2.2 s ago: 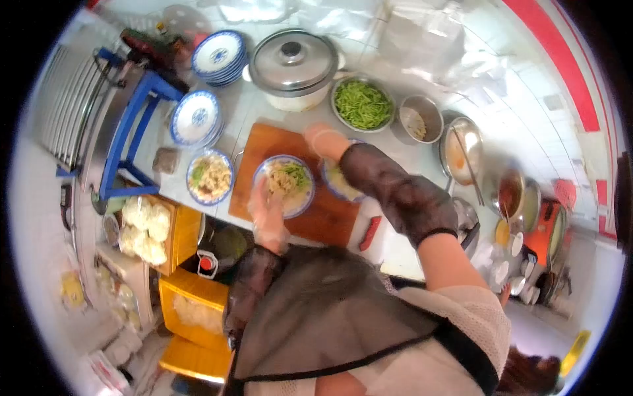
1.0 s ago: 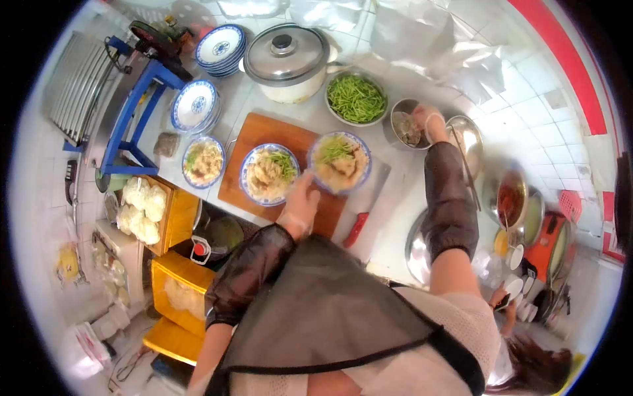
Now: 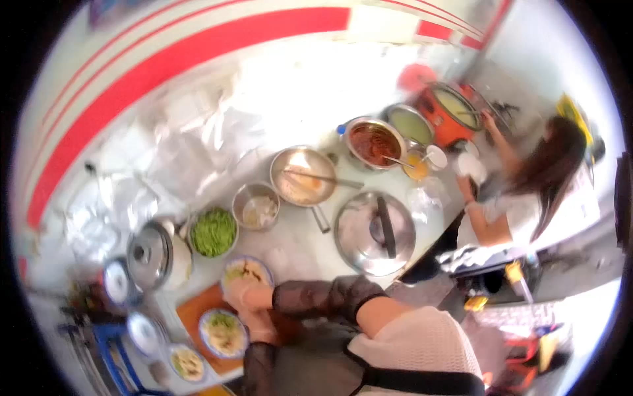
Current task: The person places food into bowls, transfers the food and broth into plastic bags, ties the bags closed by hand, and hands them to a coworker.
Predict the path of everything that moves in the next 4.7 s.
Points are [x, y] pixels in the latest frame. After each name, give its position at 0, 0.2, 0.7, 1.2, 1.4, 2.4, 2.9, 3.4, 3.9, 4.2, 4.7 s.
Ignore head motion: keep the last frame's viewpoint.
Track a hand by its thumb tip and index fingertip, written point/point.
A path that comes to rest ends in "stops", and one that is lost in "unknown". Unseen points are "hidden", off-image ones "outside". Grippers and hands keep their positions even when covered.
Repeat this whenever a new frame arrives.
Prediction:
left hand: [238, 292]/[247, 281] [258, 304]/[251, 296] [284, 337]/[271, 333] outside outside outside outside outside outside outside outside
right hand: [234, 296]/[237, 293] [238, 299]/[238, 294] [231, 312]/[216, 291] outside outside outside outside outside outside outside outside

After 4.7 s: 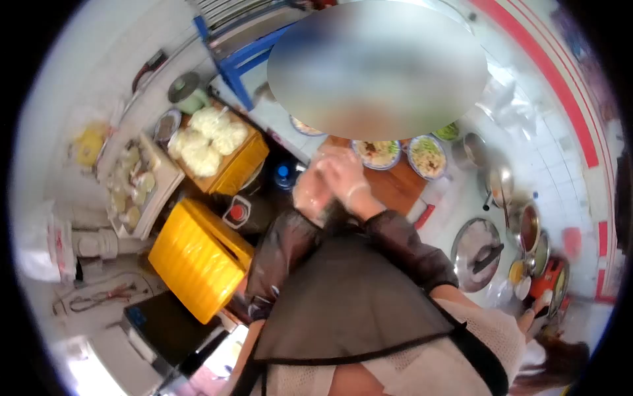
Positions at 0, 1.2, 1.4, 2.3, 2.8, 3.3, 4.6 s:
clear plastic bag of noodles: [377, 151] [377, 151] [377, 151] [377, 151] [377, 151] [377, 151] [386, 139]
left hand: [318, 161]/[333, 155] [388, 134]/[392, 134] [406, 131]/[406, 135] [434, 144]/[436, 142] [394, 121]/[393, 119] [334, 139]/[335, 127] [365, 145]/[366, 141]
right hand: [326, 167]/[324, 162] [390, 135]/[392, 137] [421, 142]/[424, 142] [429, 147]/[432, 148] [436, 148]/[441, 144] [373, 174]/[367, 177] [379, 126]/[383, 127]

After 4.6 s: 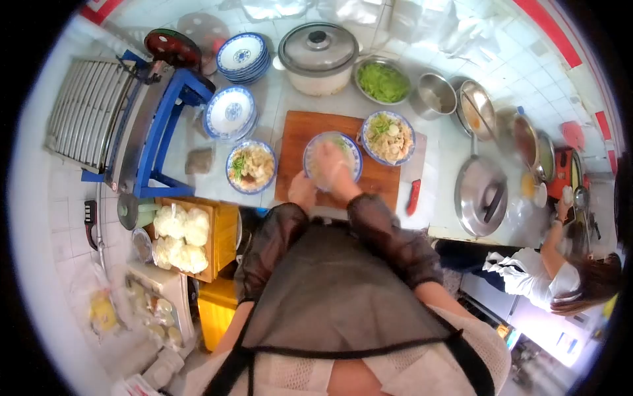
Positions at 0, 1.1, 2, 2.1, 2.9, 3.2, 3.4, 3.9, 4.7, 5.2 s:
left hand: [316, 174]/[315, 165] [339, 159]/[342, 154] [315, 164]/[317, 157] [310, 160]/[315, 156] [320, 162]/[319, 162] [317, 173]/[324, 168] [335, 166]/[332, 164] [312, 168]/[310, 165] [418, 210]/[420, 172] [335, 151]/[337, 128]
right hand: [317, 156]/[322, 150] [344, 144]/[346, 142] [348, 146]/[342, 150] [352, 143]/[348, 147] [325, 163]/[321, 153] [335, 177]/[330, 162] [329, 166]/[327, 157] [345, 161]/[338, 160] [502, 193]/[485, 192] [340, 188]/[324, 184]

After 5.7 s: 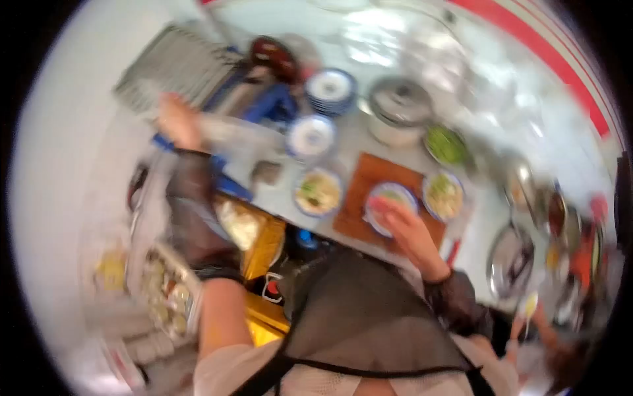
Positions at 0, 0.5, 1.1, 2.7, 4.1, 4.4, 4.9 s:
blue-patterned bowl of noodles: [443, 195] [443, 195] [455, 209] [446, 198] stops
plastic bag of yellow broth: [530, 306] [530, 306] [530, 306] [530, 306] [543, 291] [553, 295] [546, 296]
left hand: [181, 95]/[174, 91] [374, 167]/[373, 155] [444, 210]/[448, 196] [483, 229]/[486, 217] [529, 283]/[528, 279] [551, 282]/[550, 279] [551, 289]/[550, 290]
right hand: [389, 217]/[377, 200] [459, 227]/[462, 222] [470, 217]/[466, 213] [539, 296]/[539, 293] [555, 294]/[555, 294] [558, 296]/[558, 297] [552, 292]/[552, 293]

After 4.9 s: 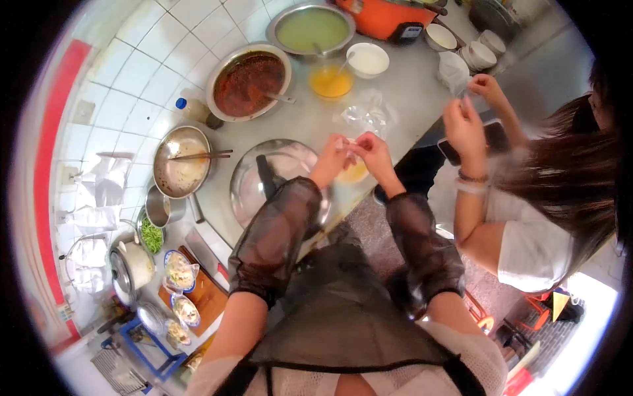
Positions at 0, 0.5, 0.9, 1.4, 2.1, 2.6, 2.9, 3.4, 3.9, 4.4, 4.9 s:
plastic bag of yellow broth: [352, 166] [350, 165] [347, 161] [348, 160] [348, 160] [350, 160] [352, 165] [334, 171] [211, 246] [204, 269] [191, 282]
blue-patterned white bowl: [117, 300] [117, 300] [117, 300] [117, 300] [117, 300] [117, 300] [117, 300] [117, 300] [117, 300] [123, 288] [129, 304]
left hand: [349, 146]/[351, 147] [342, 148]/[348, 142] [329, 149]/[333, 147] [326, 154]/[327, 161] [328, 153]/[332, 160] [348, 154]/[349, 153] [349, 153]/[353, 150] [316, 174]/[311, 173] [141, 309]/[142, 306] [129, 300]/[130, 311] [133, 317]/[131, 320]
right hand: [355, 146]/[359, 145] [354, 148]/[349, 143] [369, 139]/[367, 147] [371, 137]/[374, 141] [370, 131]/[371, 137] [372, 156]/[366, 147] [356, 145]/[345, 140] [330, 168]/[324, 166] [202, 260]/[206, 260] [182, 284]/[191, 287] [169, 302]/[174, 304]

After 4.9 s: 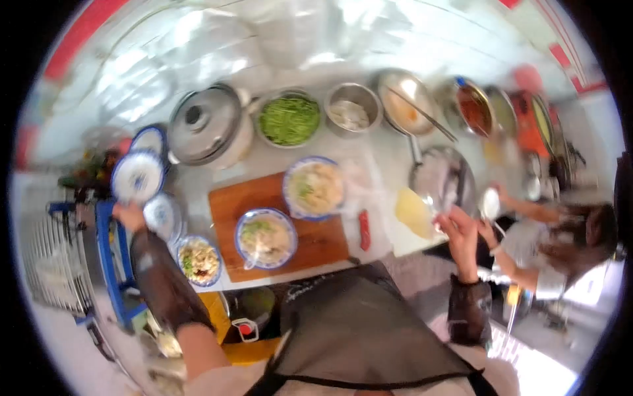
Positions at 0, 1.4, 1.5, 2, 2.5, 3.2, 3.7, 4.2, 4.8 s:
plastic bag of yellow broth: [415, 212] [400, 171] [400, 171] [400, 171] [400, 171] [405, 176] [404, 177] [422, 181] [422, 181]
blue-patterned white bowl: [137, 177] [399, 171] stops
left hand: [130, 199]/[121, 202] [385, 203]/[374, 194] [361, 223]/[344, 211] [288, 199]/[288, 193] [310, 181]/[315, 182] [318, 176]/[320, 182] [313, 179]/[317, 183] [313, 187]/[315, 179] [313, 198]/[315, 196]
right hand: [440, 219]/[439, 224] [431, 220]/[430, 212] [405, 234]/[406, 220] [342, 196]/[347, 193] [338, 185]/[340, 181] [428, 163]/[423, 161] [418, 173]/[415, 171] [335, 186]/[338, 180] [328, 185]/[333, 182]

